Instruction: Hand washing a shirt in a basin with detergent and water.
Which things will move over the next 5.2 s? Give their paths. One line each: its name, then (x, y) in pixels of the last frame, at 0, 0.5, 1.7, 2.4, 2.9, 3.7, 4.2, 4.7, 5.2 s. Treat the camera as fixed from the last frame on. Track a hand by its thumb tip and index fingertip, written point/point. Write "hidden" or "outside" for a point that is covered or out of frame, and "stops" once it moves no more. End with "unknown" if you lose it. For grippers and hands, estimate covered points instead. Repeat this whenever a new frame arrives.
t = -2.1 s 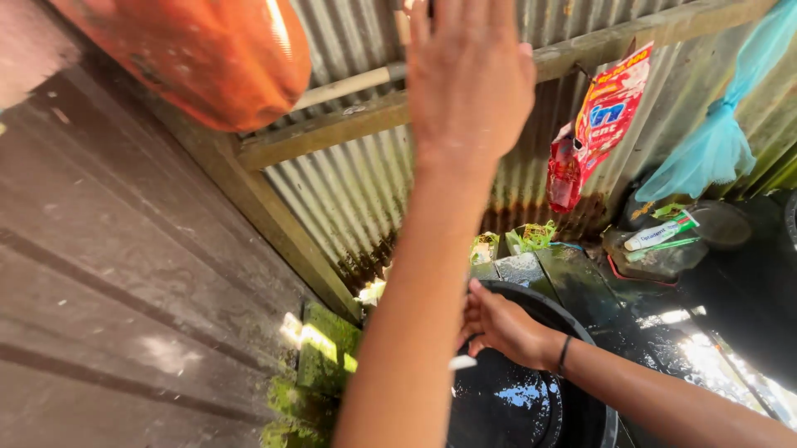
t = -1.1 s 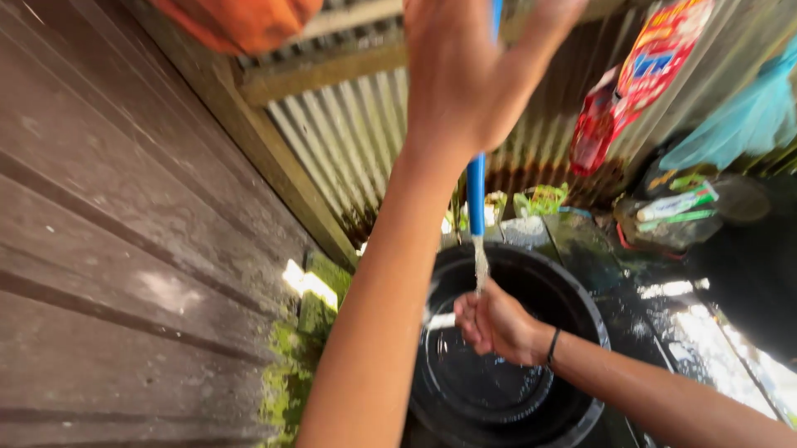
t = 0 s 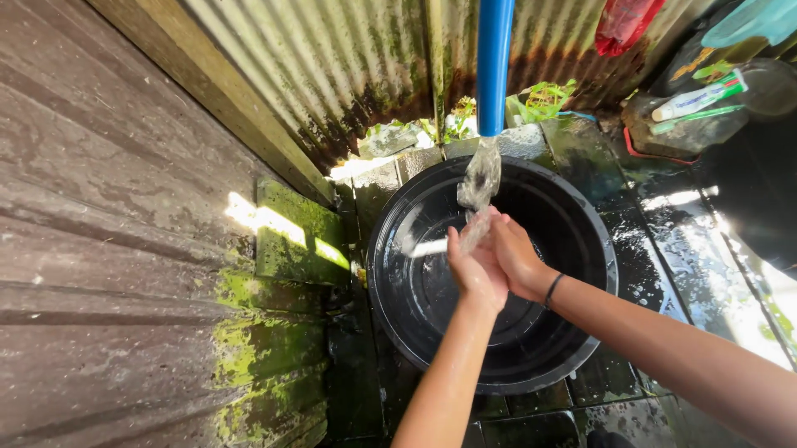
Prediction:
black plastic basin: (493, 274) (493, 274) (516, 254) (547, 267) (601, 299) (481, 267) stops
left hand: (447, 226)/(486, 211) (478, 232)/(486, 217) (410, 326)/(402, 310) (438, 339)/(437, 332) (502, 371)/(505, 369) (386, 301)/(360, 287) (459, 221)/(484, 231) (468, 220)/(481, 235) (439, 244)/(476, 248)
right hand: (490, 218)/(474, 223) (469, 225)/(457, 233) (623, 237)/(629, 209) (640, 222)/(639, 190) (579, 194)/(596, 182) (593, 281)/(598, 278) (507, 245)/(491, 244) (478, 224)/(451, 239) (476, 248)/(468, 259)

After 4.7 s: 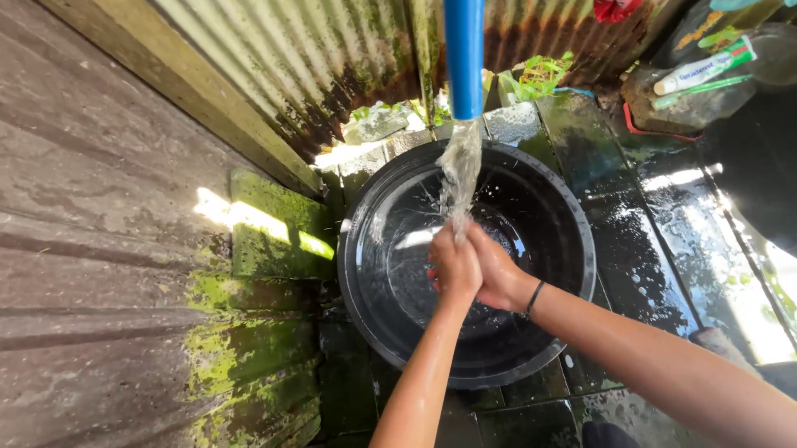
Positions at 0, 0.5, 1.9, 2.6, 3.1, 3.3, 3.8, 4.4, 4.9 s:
left hand: (457, 217)/(472, 231) (428, 240)/(467, 244) (426, 246)/(465, 242) (482, 273)/(487, 269) (786, 317)/(783, 273) outside outside (757, 305)/(793, 276) (661, 347)/(661, 348)
right hand: (467, 221)/(439, 237) (466, 246)/(458, 257) (478, 243)/(457, 252) (483, 258)/(468, 261) (767, 302)/(757, 279) outside outside (773, 301)/(783, 294) (683, 378)/(696, 367)

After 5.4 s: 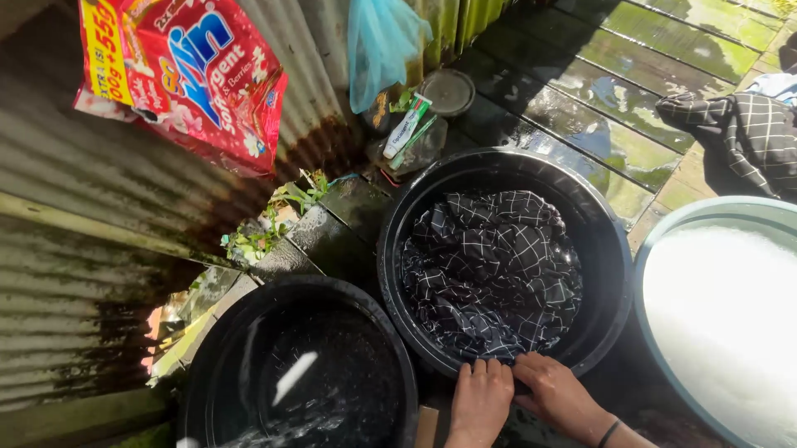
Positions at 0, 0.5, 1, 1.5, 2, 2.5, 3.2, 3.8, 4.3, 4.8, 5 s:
black shirt with white checks: (491, 274) (496, 258) (507, 262) (503, 279) (506, 275) (511, 257) (510, 280) (505, 251) (493, 263) (486, 256) (510, 266)
left hand: (498, 385)/(496, 381) (502, 314)/(474, 240) (477, 299)/(470, 283) (481, 288)/(481, 291) (494, 278)/(474, 259) (493, 294)/(463, 245) (473, 336)/(460, 315) (464, 310)/(457, 309) (488, 315)/(484, 302) (417, 298)/(407, 262) (493, 338)/(430, 253)
right hand: (515, 398)/(514, 374) (501, 315)/(488, 240) (508, 297)/(500, 262) (515, 299)/(518, 259) (509, 267)/(514, 238) (467, 272)/(465, 208) (476, 276)/(471, 208) (497, 260)/(477, 240) (512, 351)/(480, 286) (546, 223)/(547, 219) (528, 229)/(549, 218)

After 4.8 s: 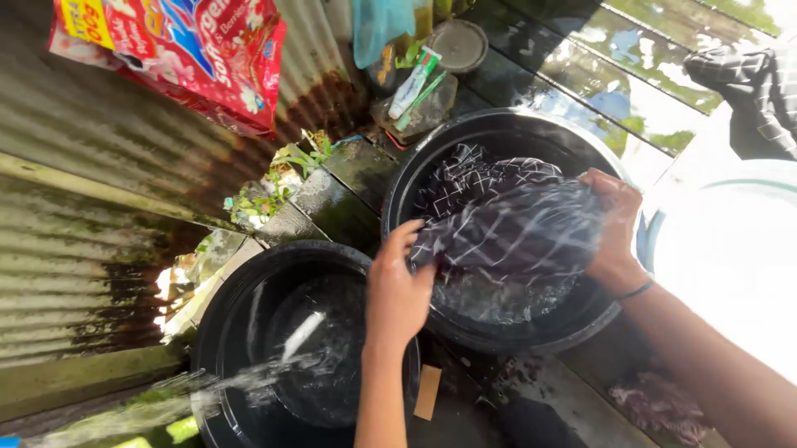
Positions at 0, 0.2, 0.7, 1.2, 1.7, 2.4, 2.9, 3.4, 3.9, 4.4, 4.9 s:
black shirt with white checks: (504, 227) (530, 236) (569, 184) (549, 218) (486, 241) (570, 262) (547, 209) (547, 233) (578, 216) (548, 234) (538, 218)
left hand: (435, 263)/(425, 228) (507, 305)/(449, 220) (501, 224)/(505, 226) (538, 213)/(534, 200) (438, 237)/(413, 228) (593, 298)/(520, 204) (511, 217)/(515, 202) (507, 241)/(520, 233) (532, 302)/(500, 233) (562, 260)/(499, 189) (510, 218)/(498, 201)
right hand: (566, 196)/(568, 192) (553, 199)/(576, 190) (701, 127)/(680, 132) (597, 228)/(591, 196) (546, 278)/(548, 222) (605, 252)/(606, 216) (670, 230)/(690, 167) (604, 229)/(582, 223) (628, 178)/(618, 176) (555, 213)/(564, 218) (536, 222)/(547, 165)

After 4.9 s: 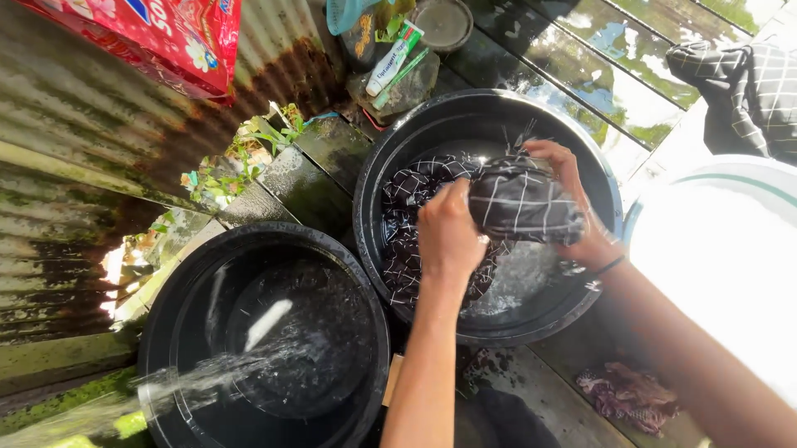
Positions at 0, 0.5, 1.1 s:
black shirt with white checks: (517, 209) (527, 222) (463, 228)
left hand: (489, 209)/(477, 192) (539, 239)/(518, 212) (480, 228)/(473, 209)
right hand: (515, 214)/(527, 155) (537, 250)/(529, 189) (488, 232)/(479, 200)

